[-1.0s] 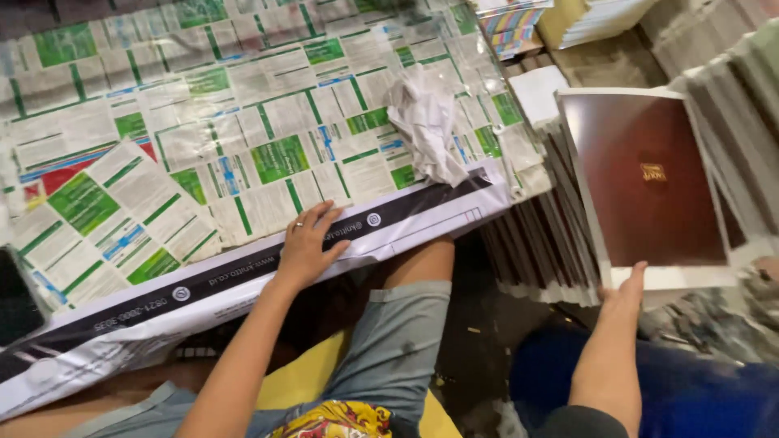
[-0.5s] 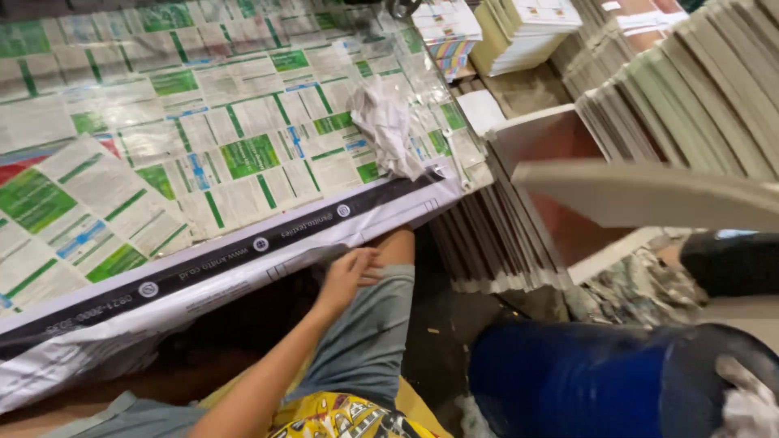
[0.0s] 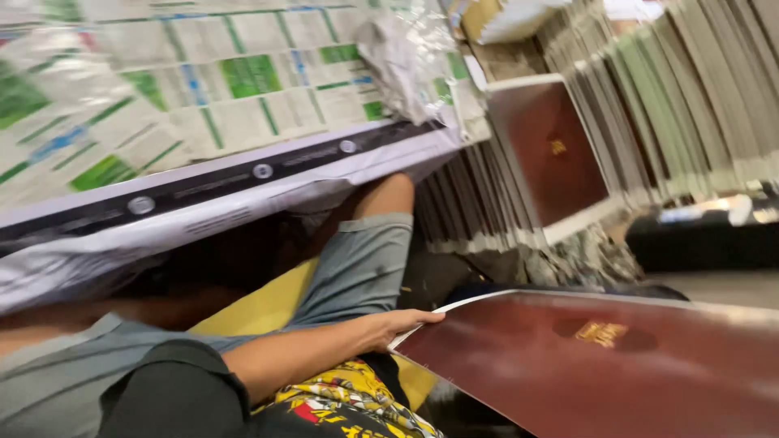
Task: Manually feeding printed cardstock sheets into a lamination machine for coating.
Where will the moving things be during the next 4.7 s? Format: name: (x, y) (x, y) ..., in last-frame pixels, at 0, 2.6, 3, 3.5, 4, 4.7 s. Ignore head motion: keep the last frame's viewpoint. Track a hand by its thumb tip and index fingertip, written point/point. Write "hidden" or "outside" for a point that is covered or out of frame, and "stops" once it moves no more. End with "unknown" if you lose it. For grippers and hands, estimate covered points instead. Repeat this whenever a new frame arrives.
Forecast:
stack of maroon printed sheets: (599, 347) (258, 234) (258, 237) (252, 232) (252, 228) (150, 27)
left hand: (442, 317)/(450, 335) (103, 345)/(107, 340) (104, 347)/(105, 343) (100, 348)/(100, 347) (92, 352)/(87, 346) outside

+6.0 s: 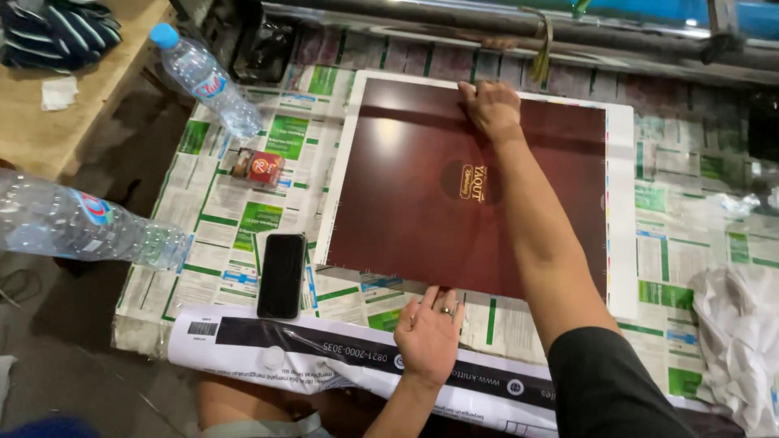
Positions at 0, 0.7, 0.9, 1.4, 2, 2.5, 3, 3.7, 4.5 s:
stack of maroon printed sheets: (472, 185) (467, 206) (467, 203) (467, 214) (468, 222) (468, 228) (470, 238) stops
left hand: (412, 299)/(441, 277) (383, 313)/(434, 292) (378, 309)/(434, 293) (376, 321)/(434, 317) (380, 323)/(438, 296) (390, 319)/(429, 290) (403, 321)/(434, 295) (397, 315)/(429, 289) (406, 327)/(426, 305)
right hand: (459, 86)/(477, 90) (435, 96)/(467, 92) (425, 101)/(464, 80) (426, 112)/(465, 85) (434, 110)/(473, 84) (434, 120)/(474, 86) (442, 111)/(473, 92) (438, 123)/(474, 96) (441, 107)/(471, 88)

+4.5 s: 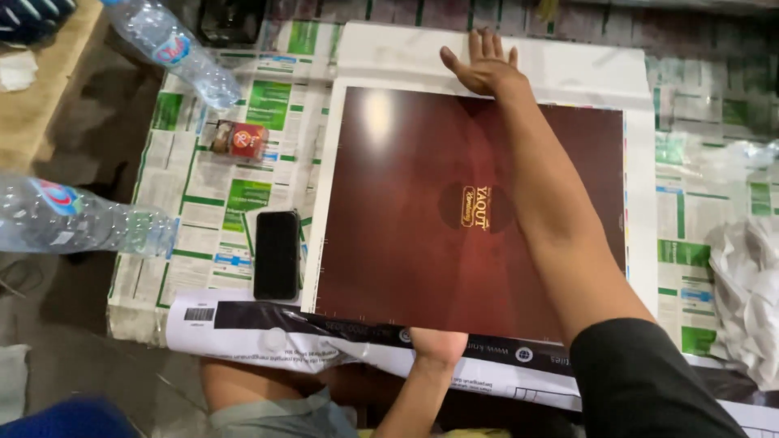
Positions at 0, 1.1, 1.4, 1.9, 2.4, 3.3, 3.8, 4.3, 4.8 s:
stack of maroon printed sheets: (475, 207) (493, 237) (472, 260) stops
maroon sheet with gold logo: hidden hidden (475, 230) (475, 230) (475, 230) (480, 215) (490, 129) (498, 61) (501, 30)
left hand: (415, 298)/(436, 275) (418, 307)/(450, 291) (410, 317)/(424, 305) (423, 272)/(429, 269) (422, 258)/(426, 269) (430, 335)/(423, 296) (428, 307)/(427, 271) (428, 303)/(430, 267) (427, 300)/(428, 266)
right hand: (443, 58)/(477, 33) (448, 93)/(475, 37) (461, 338)/(480, 298) (499, 318)/(498, 292) (503, 312)/(495, 285) (484, 311)/(499, 275) (481, 238)/(510, 189) (488, 170)/(515, 124) (465, 273)/(487, 223)

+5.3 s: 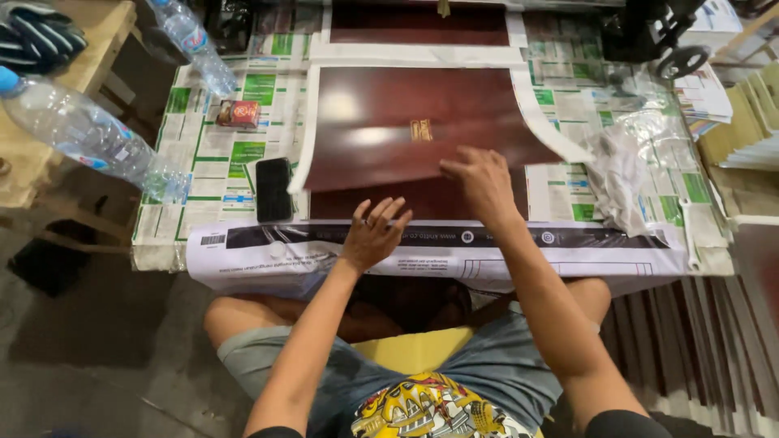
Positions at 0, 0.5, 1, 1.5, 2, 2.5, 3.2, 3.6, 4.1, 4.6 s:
maroon sheet with gold logo: (421, 130) (423, 110) (423, 61) (419, 37) (411, 15) stops
maroon sheet with gold logo: (416, 198) (416, 198) (416, 198) (416, 198) (416, 198) (413, 128) (414, 102) (414, 64) (427, 50) (425, 33)
left hand: (401, 225)/(405, 205) (399, 231)/(399, 202) (399, 227)/(397, 196) (399, 225)/(397, 195) (399, 221)/(395, 191) (400, 223)/(403, 206) (393, 231)/(388, 201) stops
right hand: (448, 176)/(444, 164) (427, 216)/(438, 180) (427, 164)/(439, 132) (425, 142)/(437, 110) (416, 159)/(432, 118) (439, 191)/(429, 166) (421, 204)/(431, 168) (417, 161)/(428, 127) (418, 149)/(432, 113) (411, 144)/(427, 107)

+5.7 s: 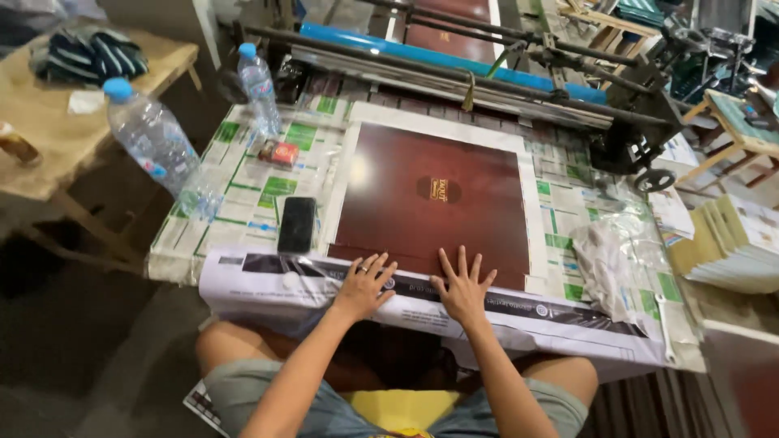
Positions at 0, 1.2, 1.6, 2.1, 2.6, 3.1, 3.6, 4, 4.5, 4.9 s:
maroon sheet with gold logo: (438, 190) (447, 128) (449, 114) (461, 35) stops
maroon sheet with gold logo: hidden (433, 212) (433, 212) (433, 212) (441, 193) (443, 175) (449, 128) (451, 112) (449, 35) (449, 35)
right hand: (430, 275)/(441, 246) (431, 214)/(445, 187) (431, 202)/(447, 177) (425, 295)/(436, 257) (451, 266)/(446, 249) (427, 260)/(441, 231) (431, 220)/(445, 194) (430, 210)/(445, 183) (425, 218)/(443, 191) (427, 281)/(428, 249)

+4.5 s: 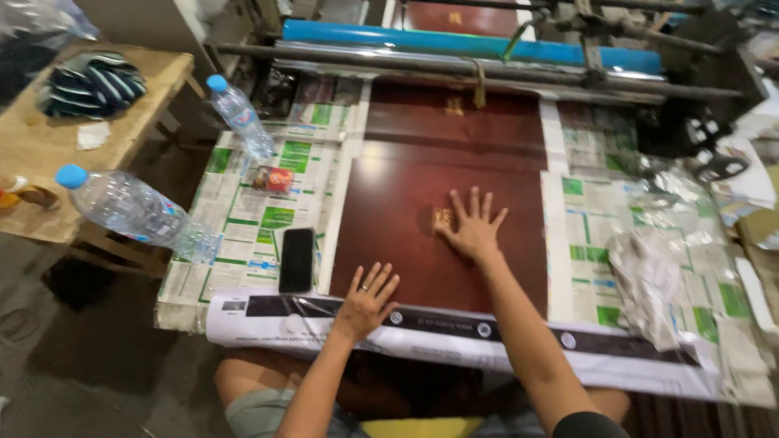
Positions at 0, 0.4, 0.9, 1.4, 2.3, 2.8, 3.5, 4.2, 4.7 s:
maroon sheet with gold logo: (442, 220) (442, 220) (450, 206) (440, 180) (446, 123) (452, 110) stops
maroon sheet with gold logo: hidden hidden hidden (436, 223) (436, 223) (436, 223) (444, 216) (445, 162) (447, 135)
left hand: (397, 307)/(397, 278) (397, 308)/(396, 286) (401, 324)/(397, 293) (390, 317)/(393, 290) (391, 304)/(395, 278) (391, 303)/(396, 278) (396, 331)/(394, 302) (393, 321)/(395, 293) (393, 323)/(394, 293)
right hand: (437, 230)/(456, 195) (441, 307)/(440, 271) (454, 300)/(452, 278) (431, 285)/(445, 249) (435, 216)/(449, 183) (426, 292)/(441, 249) (453, 306)/(452, 283) (435, 262)/(447, 227) (433, 234)/(446, 199)

